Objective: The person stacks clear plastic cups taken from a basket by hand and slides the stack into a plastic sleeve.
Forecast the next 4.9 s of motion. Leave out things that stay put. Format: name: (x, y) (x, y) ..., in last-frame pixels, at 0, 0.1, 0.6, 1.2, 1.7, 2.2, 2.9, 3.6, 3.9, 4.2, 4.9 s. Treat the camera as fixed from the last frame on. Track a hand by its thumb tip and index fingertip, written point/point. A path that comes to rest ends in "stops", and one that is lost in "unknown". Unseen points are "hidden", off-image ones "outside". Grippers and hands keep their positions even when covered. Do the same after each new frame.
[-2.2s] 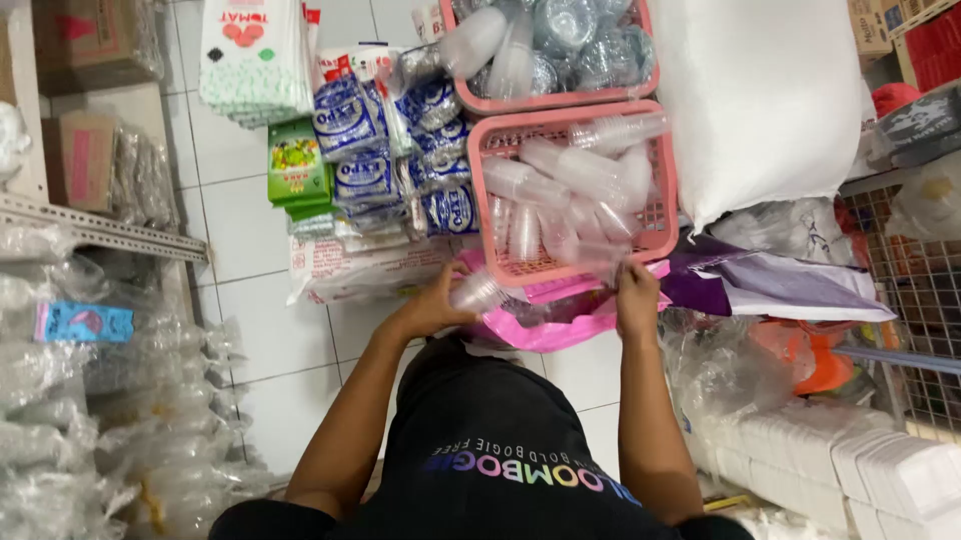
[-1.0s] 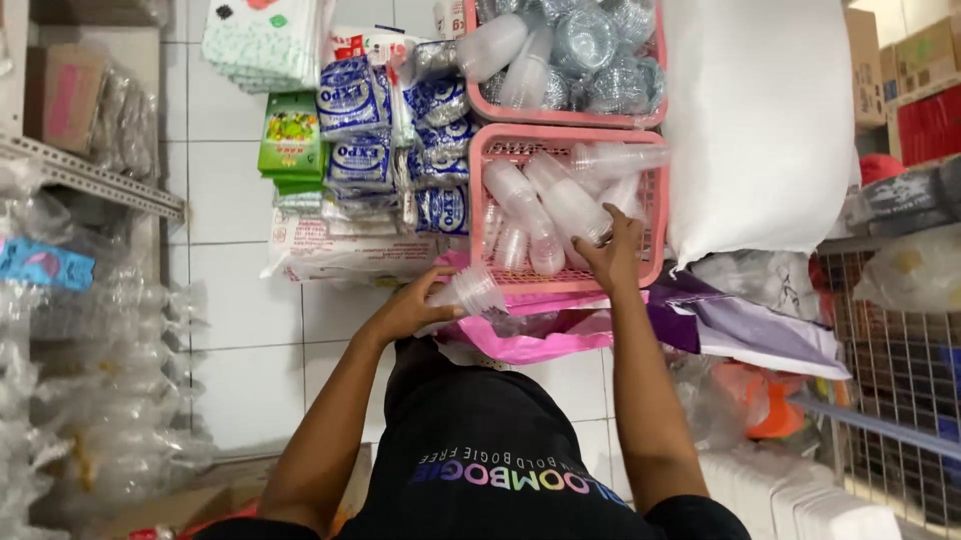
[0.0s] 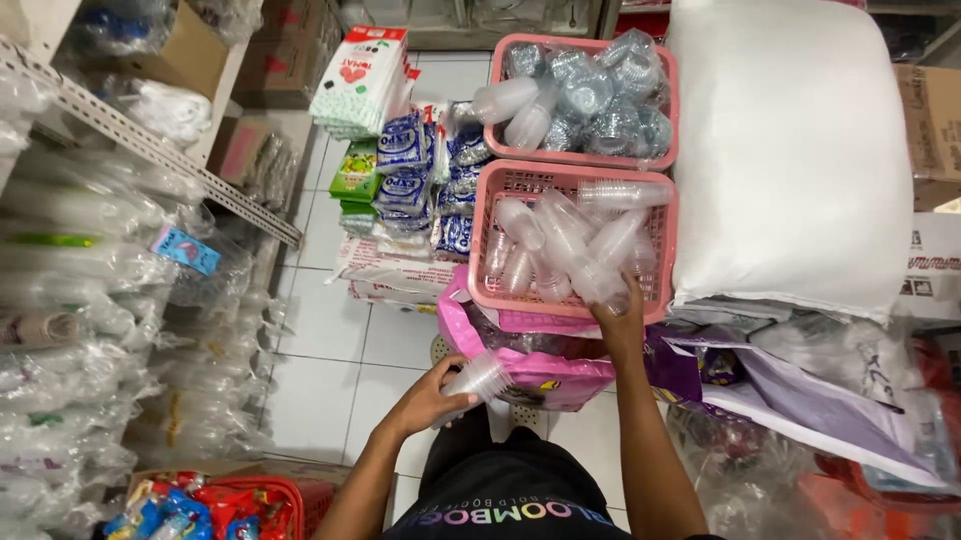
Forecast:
stack of clear plastic cups: (476, 381) (473, 376) (483, 345) (508, 345) (471, 374) (402, 378) (401, 268) (430, 259) (461, 278) (490, 295) (476, 330)
long stack of clear plastic cups: (578, 252) (579, 251) (573, 250) (573, 250) (573, 250) (552, 252) (546, 247) (557, 263) (557, 263) (557, 263) (562, 275)
clear plastic cup: hidden hidden (605, 320) (545, 358) hidden hidden hidden hidden hidden hidden hidden
clear plastic cup: hidden hidden hidden hidden hidden hidden hidden (577, 344) (566, 370) (552, 346) hidden
left hand: (476, 400)/(468, 364) (473, 393)/(463, 357) (469, 364)/(471, 331) (488, 340)/(482, 319) (452, 364)/(480, 354) (376, 379)/(404, 357) (379, 257)/(416, 254) (413, 240)/(455, 256) (448, 262)/(477, 271) (475, 281)/(507, 289) (453, 318)/(485, 314)
right hand: (591, 304)/(621, 268) (594, 308)/(627, 271) (615, 335)/(633, 304) (556, 355)/(555, 331) (613, 341)/(608, 313) (581, 299)/(585, 278) (582, 297)/(595, 283) (588, 359)/(602, 349) (571, 377)/(593, 366) (559, 345)/(579, 326) (561, 320)/(569, 305)

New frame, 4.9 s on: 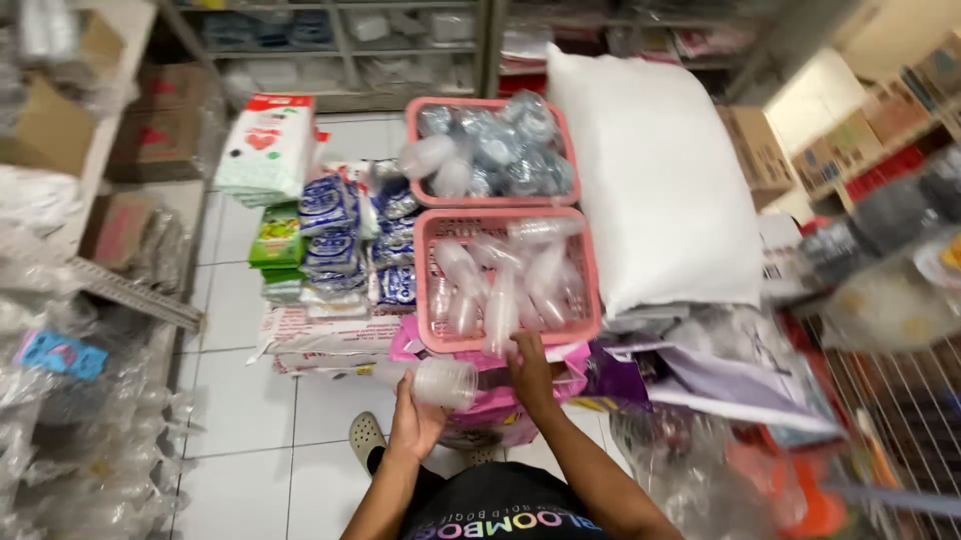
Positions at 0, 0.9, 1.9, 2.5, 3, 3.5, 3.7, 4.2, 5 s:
stack of clear plastic cups: (431, 380) (409, 343) (411, 328) (411, 333) (394, 335) (411, 385) (430, 375) (456, 356) (330, 346)
long stack of clear plastic cups: (502, 310) (506, 316) (505, 284) (505, 284) (493, 287) (507, 297) stops
clear plastic cup: hidden hidden (485, 405) (430, 360) hidden hidden hidden hidden hidden
clear plastic cup: hidden hidden hidden hidden hidden (538, 353) (562, 367) (489, 371) hidden
left hand: (407, 372)/(436, 362) (386, 331)/(423, 331) (402, 306)/(433, 324) (395, 312)/(429, 331) (366, 321)/(399, 321) (383, 375)/(415, 367) (401, 365)/(433, 360) (432, 339)/(459, 341) (298, 337)/(340, 329)
right hand: (508, 353)/(512, 337) (538, 358)/(537, 335) (492, 416)/(507, 400) (441, 381)/(460, 334) (514, 347)/(527, 318) (551, 353)/(550, 340) (583, 368)/(575, 376) (502, 382)/(498, 351) (521, 322)/(525, 299)

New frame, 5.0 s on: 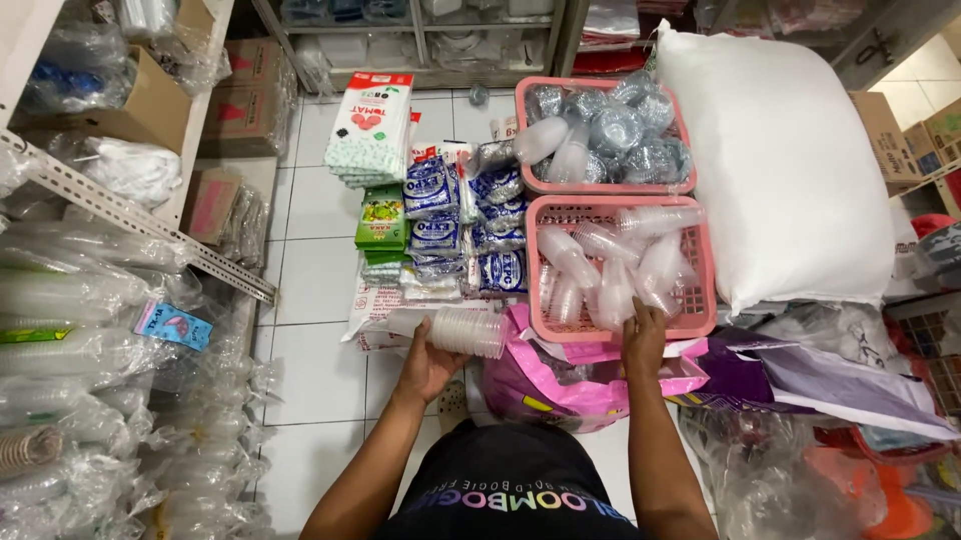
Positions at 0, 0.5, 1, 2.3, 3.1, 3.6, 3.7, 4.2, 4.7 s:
stack of clear plastic cups: (451, 328) (490, 341) (513, 401) (518, 414) (511, 379) (470, 340) (463, 329) (453, 317) (515, 347)
long stack of clear plastic cups: (614, 293) (615, 298) (620, 301) (650, 306) (649, 308) (634, 299) (632, 296) (638, 307) (655, 320)
left hand: (425, 319)/(457, 312) (461, 332)/(490, 322) (484, 398)/(508, 382) (485, 416)/(507, 395) (478, 377)/(497, 362) (441, 334)/(461, 322) (431, 323)/(455, 314) (420, 314)/(448, 300) (484, 349)/(507, 332)
right hand: (631, 318)/(637, 295) (640, 319)/(647, 296) (641, 319)/(640, 297) (582, 377)/(563, 364) (671, 291)/(675, 277) (649, 301)/(660, 280) (650, 312)/(662, 290) (656, 313)/(672, 290) (687, 317)/(677, 301)

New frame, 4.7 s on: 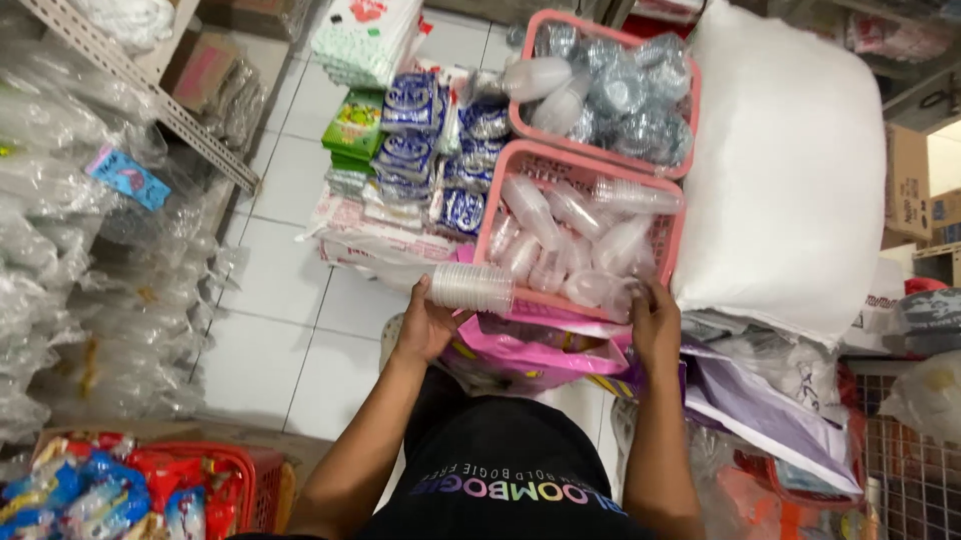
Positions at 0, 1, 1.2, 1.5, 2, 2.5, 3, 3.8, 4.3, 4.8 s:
stack of clear plastic cups: (455, 287) (474, 347) (470, 336) (486, 325) (524, 346) (473, 371) (451, 363) (446, 313) (475, 296) (529, 337)
long stack of clear plastic cups: (592, 288) (588, 283) (592, 288) (583, 281) (583, 281) (563, 280) (577, 290) (579, 279) stops
clear plastic cup: hidden hidden hidden (620, 283) (574, 346) hidden hidden hidden hidden hidden
left hand: (422, 280)/(453, 271) (438, 344)/(470, 329) (433, 333)/(462, 319) (451, 321)/(480, 307) (492, 344)/(512, 329) (434, 376)/(456, 355) (411, 369)/(437, 349) (407, 300)/(436, 294) (437, 281)/(469, 277) (498, 328)/(516, 312)
right hand: (635, 298)/(631, 280) (600, 279)/(599, 262) (603, 285)/(606, 269) (639, 284)/(634, 267) (591, 345)/(583, 315) (572, 271)/(576, 253) (594, 288)/(591, 274) (592, 290)/(604, 269) (599, 326)/(590, 302) (613, 335)/(607, 310)

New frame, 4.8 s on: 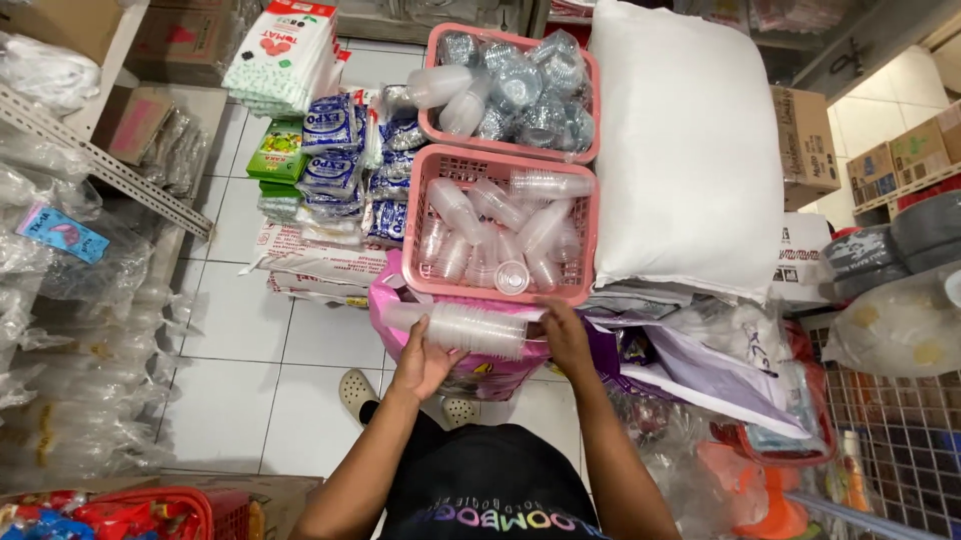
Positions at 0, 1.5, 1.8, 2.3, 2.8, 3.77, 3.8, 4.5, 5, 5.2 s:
stack of clear plastic cups: (459, 327) (401, 320) (389, 275) (372, 241) (412, 236) (430, 355) (425, 354) (430, 300) (369, 221) (357, 207)
long stack of clear plastic cups: (512, 272) (507, 257) (514, 263) (523, 262) (505, 234) (527, 270) (525, 275) hidden hidden hidden
short stack of clear plastic cups: (453, 208) (453, 208) (453, 208) (453, 208) (453, 208) (453, 208) (453, 208) (453, 208) (483, 210) (490, 210)
left hand: (423, 318)/(448, 306) (357, 318)/(386, 308) (349, 264)/(380, 261) (338, 223)/(371, 228) (375, 219)/(406, 221) (384, 354)/(410, 337) (381, 356)/(408, 339) (386, 295)/(413, 288) (330, 204)/(363, 211) (320, 186)/(353, 194)
right hand: (546, 321)/(538, 298) (503, 274)/(522, 255) (526, 263)/(529, 253) (541, 267)/(544, 254) (517, 284)/(522, 262) (524, 265)/(532, 256) (525, 267)/(531, 258) (504, 282)/(495, 262) (459, 196)/(469, 176) (463, 202)/(474, 175)

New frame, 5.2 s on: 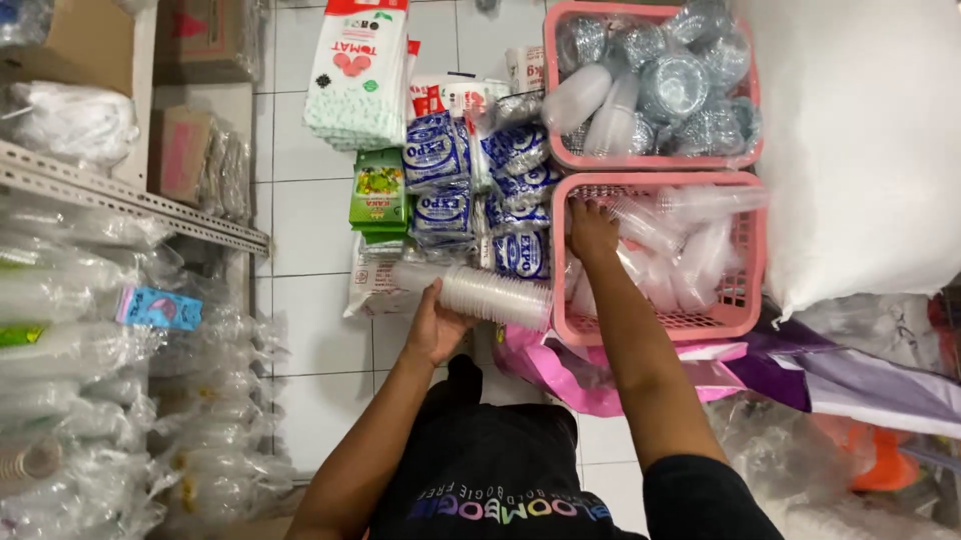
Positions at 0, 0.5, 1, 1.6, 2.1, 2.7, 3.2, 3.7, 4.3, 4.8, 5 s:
stack of clear plastic cups: (478, 293) (512, 276) (535, 281) (501, 278) (531, 275) (522, 296) (567, 324) (637, 373) (636, 394) (576, 353) (561, 333)
short stack of clear plastic cups: (601, 240) (639, 274) (648, 306) (653, 305) (657, 300) (681, 328) (741, 356) (917, 420) (917, 420) (794, 342) (762, 334)
left hand: (434, 281)/(463, 270) (476, 256)/(502, 255) (498, 263)/(525, 260) (467, 257)/(496, 259) (500, 247)/(525, 252) (492, 272)/(516, 276) (531, 310)/(557, 306) (602, 366)/(621, 349) (599, 388)/(612, 368) (533, 338)/(558, 331) (522, 315)/(545, 311)
right hand: (565, 231)/(574, 197) (619, 286)/(631, 259) (600, 333)/(626, 301) (665, 318)/(683, 301) (663, 336)/(697, 312) (687, 358)/(717, 338) (730, 350)/(743, 325) (805, 396)/(791, 374) (781, 340)/(783, 329) (750, 304)/(774, 299) (747, 316)/(776, 308)

